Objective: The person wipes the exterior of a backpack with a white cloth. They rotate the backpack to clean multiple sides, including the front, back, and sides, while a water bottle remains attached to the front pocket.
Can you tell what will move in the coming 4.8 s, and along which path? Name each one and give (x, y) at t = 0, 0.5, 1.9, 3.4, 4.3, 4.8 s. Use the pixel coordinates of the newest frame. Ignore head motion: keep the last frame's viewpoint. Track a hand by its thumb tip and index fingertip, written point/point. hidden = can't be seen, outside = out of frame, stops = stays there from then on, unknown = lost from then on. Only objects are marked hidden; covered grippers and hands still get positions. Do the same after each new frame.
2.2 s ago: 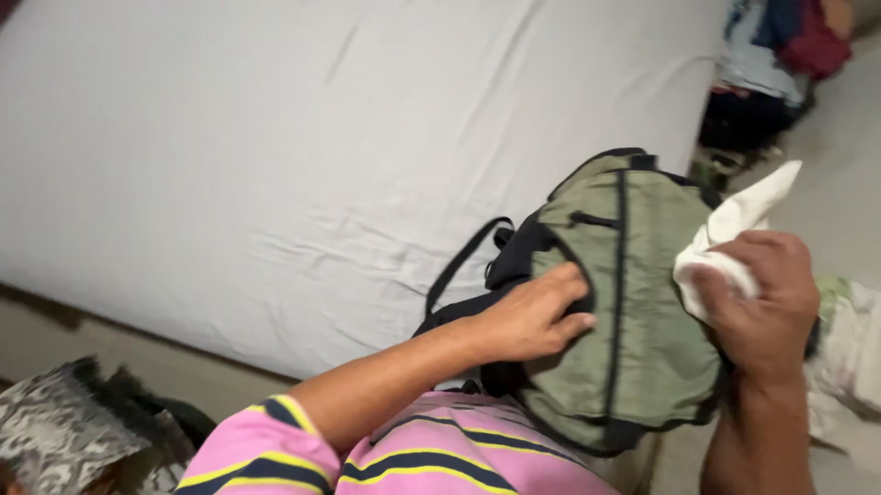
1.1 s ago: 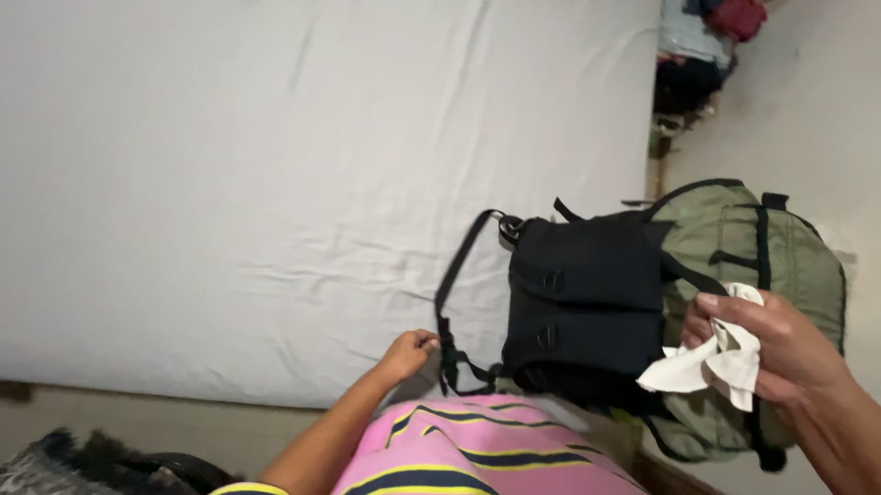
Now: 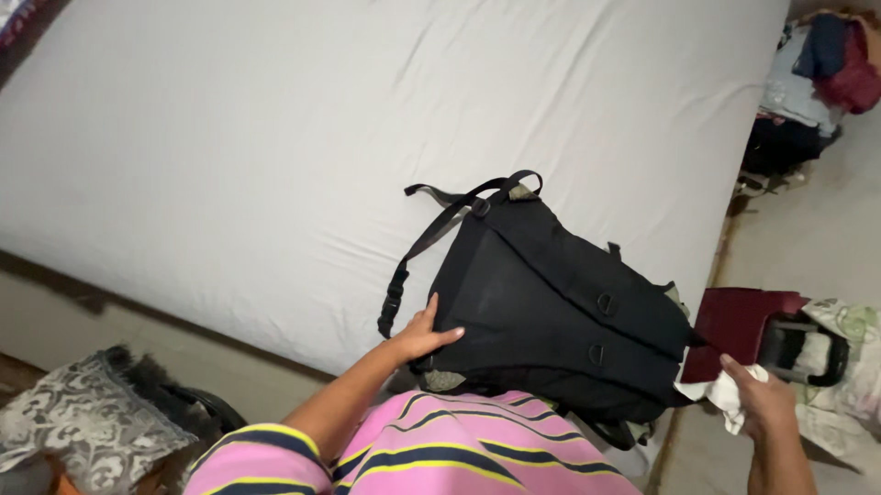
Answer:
black and olive green backpack: (551, 309) (539, 309) (544, 311) (546, 324) (581, 337) (563, 340)
white cloth: (723, 392) (579, 277) (498, 257) (654, 337) (684, 359) (540, 261)
left hand: (461, 335)/(432, 295) (389, 363)/(384, 353) (411, 371)/(404, 360) (519, 283)/(552, 260) (522, 394)/(551, 367) (502, 365)/(495, 350)
right hand: (727, 354)/(734, 373) (566, 278)/(584, 265) (501, 283)/(496, 256) (639, 354)/(651, 334) (683, 374)/(694, 352) (539, 304)/(534, 278)

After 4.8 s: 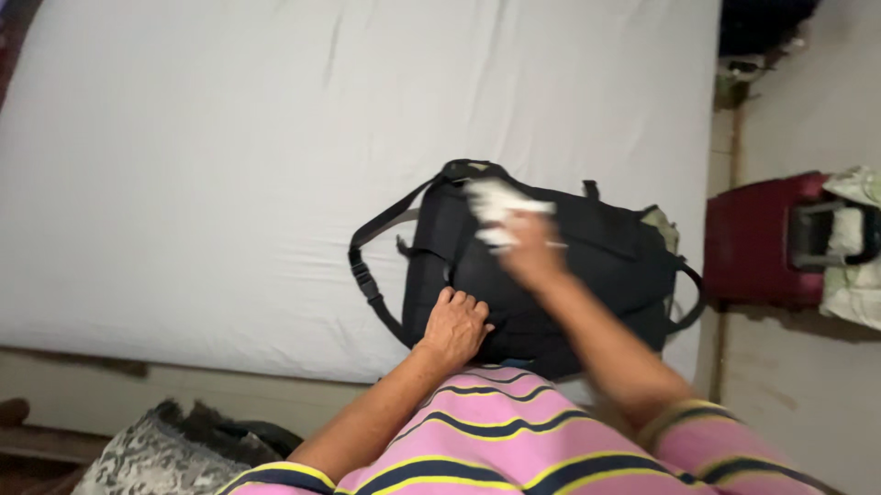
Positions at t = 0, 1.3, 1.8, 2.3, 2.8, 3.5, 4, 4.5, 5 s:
black and olive green backpack: (544, 282) (535, 265) (504, 277) (514, 321) (533, 325) (573, 296) (540, 271) (530, 284) (525, 267)
white cloth: (498, 210) (492, 182) (616, 236) (500, 229) (535, 243) (735, 287) (694, 285) (506, 219) (459, 255)
left hand: (492, 328)/(479, 315) (340, 282)/(332, 276) (234, 332)/(201, 292) (378, 227)/(364, 189) (238, 223)/(240, 197) (598, 359)/(634, 301) (719, 373)/(725, 311) (384, 257)/(378, 225) (342, 265)/(324, 242)
right hand: (512, 253)/(499, 229) (500, 210)/(490, 186) (610, 251)/(609, 230) (513, 272)/(499, 248) (523, 277)/(517, 263) (750, 288)/(760, 267) (695, 289)/(704, 276) (532, 247)/(516, 226) (479, 280)/(451, 263)

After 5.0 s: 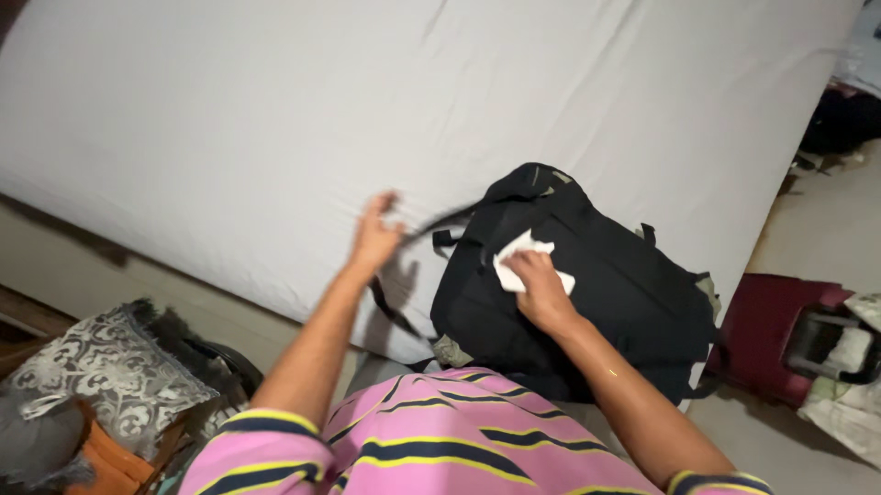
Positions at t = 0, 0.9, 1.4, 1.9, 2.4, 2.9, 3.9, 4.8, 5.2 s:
black and olive green backpack: (571, 292) (568, 296) (584, 301) (602, 322) (582, 316) (579, 297) (583, 292) (584, 288) (577, 285)
white cloth: (523, 257) (577, 215) (470, 309) (628, 335) (607, 246) (519, 255) (677, 287) (539, 241) (682, 345)
left hand: (403, 225)/(394, 195) (406, 225)/(394, 231) (439, 177)/(418, 195) (605, 36)/(607, 55) (502, 126)/(500, 88) (436, 373)/(433, 360) (500, 315)/(504, 244) (488, 311)/(496, 240) (494, 311)/(504, 240)
right hand: (533, 288)/(514, 261) (594, 245)/(578, 223) (494, 347)/(466, 323) (619, 340)/(634, 325) (597, 281)/(602, 255) (534, 299)/(523, 268) (651, 316)/(665, 289) (540, 291)/(540, 261) (689, 363)/(700, 340)

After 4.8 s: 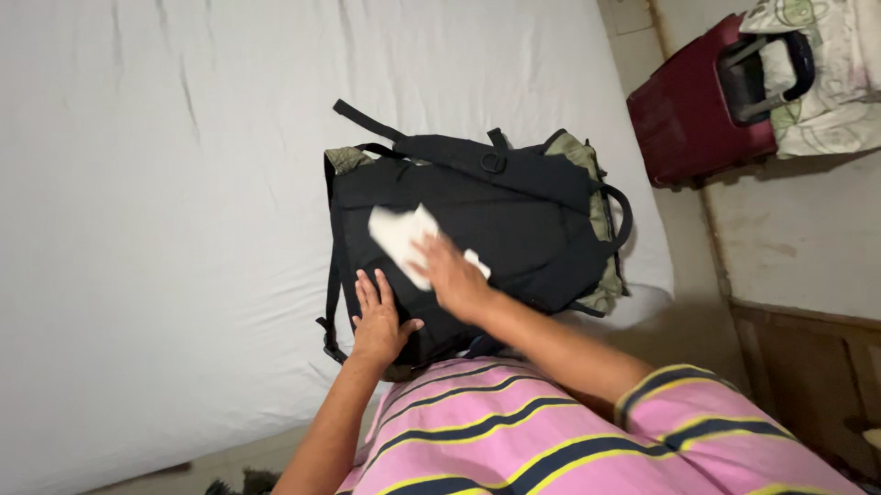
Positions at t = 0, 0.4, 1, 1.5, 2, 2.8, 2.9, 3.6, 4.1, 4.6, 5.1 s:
black and olive green backpack: (471, 241) (462, 245) (467, 237) (464, 239) (471, 241) (455, 259) (457, 254) (498, 222) (466, 225) (459, 222) (456, 220)
white cloth: (406, 239) (576, 215) (558, 147) (602, 252) (572, 172) (560, 240) (557, 229) (436, 296) (534, 191) (366, 320) (553, 185)
left hand: (423, 325)/(377, 270) (425, 322)/(379, 266) (460, 303)/(434, 225) (458, 300)/(432, 224) (456, 300)/(427, 225) (527, 367)/(510, 344) (506, 373)/(498, 356) (401, 345)/(404, 346) (385, 354)/(384, 338) (353, 350)/(354, 353) (342, 359)/(339, 375)
right hand: (446, 273)/(421, 254) (594, 223)/(583, 198) (572, 151)/(558, 131) (606, 277)/(597, 246) (576, 156)/(580, 132) (564, 263)/(550, 231) (568, 256)/(549, 228) (470, 323)/(449, 294) (542, 208)/(539, 200) (387, 353)/(356, 329) (556, 210)/(546, 192)

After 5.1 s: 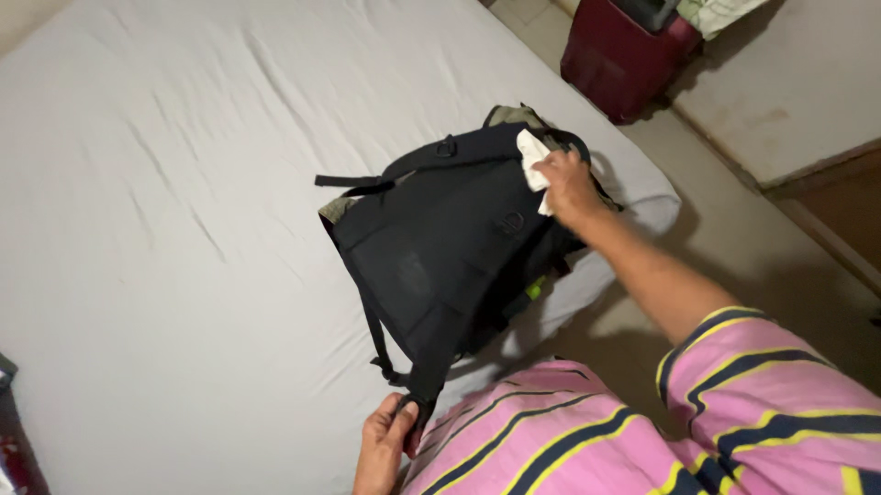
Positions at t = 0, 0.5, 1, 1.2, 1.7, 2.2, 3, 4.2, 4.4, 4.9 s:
white cloth: (534, 165) (410, 335) (485, 176) (472, 167) (556, 197) (528, 128) (552, 137) (485, 177) (472, 254) (512, 178)
left hand: (412, 404)/(415, 420) (409, 391)/(415, 402) (403, 383)/(402, 384) (395, 357)/(387, 345) (436, 250)/(433, 178) (422, 304)/(401, 294) (407, 313)/(387, 295) (403, 310)/(386, 295) (403, 313)/(387, 298) (402, 312)/(387, 302)
right hand: (548, 185)/(531, 174) (452, 349)/(422, 345) (481, 154)/(472, 134) (467, 148)/(466, 136) (547, 181)/(510, 183) (541, 142)/(519, 120) (552, 121)/(556, 112) (482, 179)/(476, 180) (407, 276)/(419, 278) (477, 169)/(510, 177)

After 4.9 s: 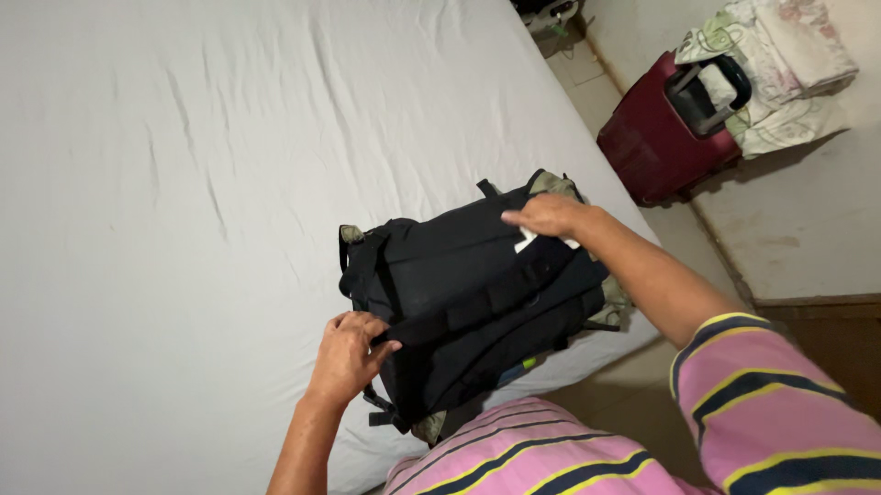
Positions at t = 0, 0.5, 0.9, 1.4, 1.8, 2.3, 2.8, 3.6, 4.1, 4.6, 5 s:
black and olive green backpack: (471, 296) (477, 291) (473, 283) (462, 276) (479, 274) (483, 279) (489, 273) (482, 280) (480, 277) (490, 281) (490, 282)
white cloth: (531, 239) (404, 285) (464, 231) (563, 222) (442, 307) (579, 224) (442, 273) (602, 240) (455, 305) (425, 382) (547, 246)
left hand: (396, 345)/(383, 331) (387, 337)/(372, 324) (357, 292)/(347, 285) (437, 358)/(405, 322) (430, 387)/(413, 360) (426, 354)/(409, 314) (414, 321)/(397, 295) (391, 311)/(383, 286) (385, 306)/(366, 295) (388, 325)/(386, 347) (426, 368)/(419, 393)
right hand: (501, 222)/(529, 237) (406, 259)/(414, 278) (457, 256)/(456, 250) (564, 200)/(571, 192) (433, 330)/(432, 322) (585, 225)/(586, 220) (442, 300)/(440, 282) (587, 259)/(596, 239) (458, 332)/(452, 319) (417, 347)/(403, 334) (549, 258)/(532, 253)

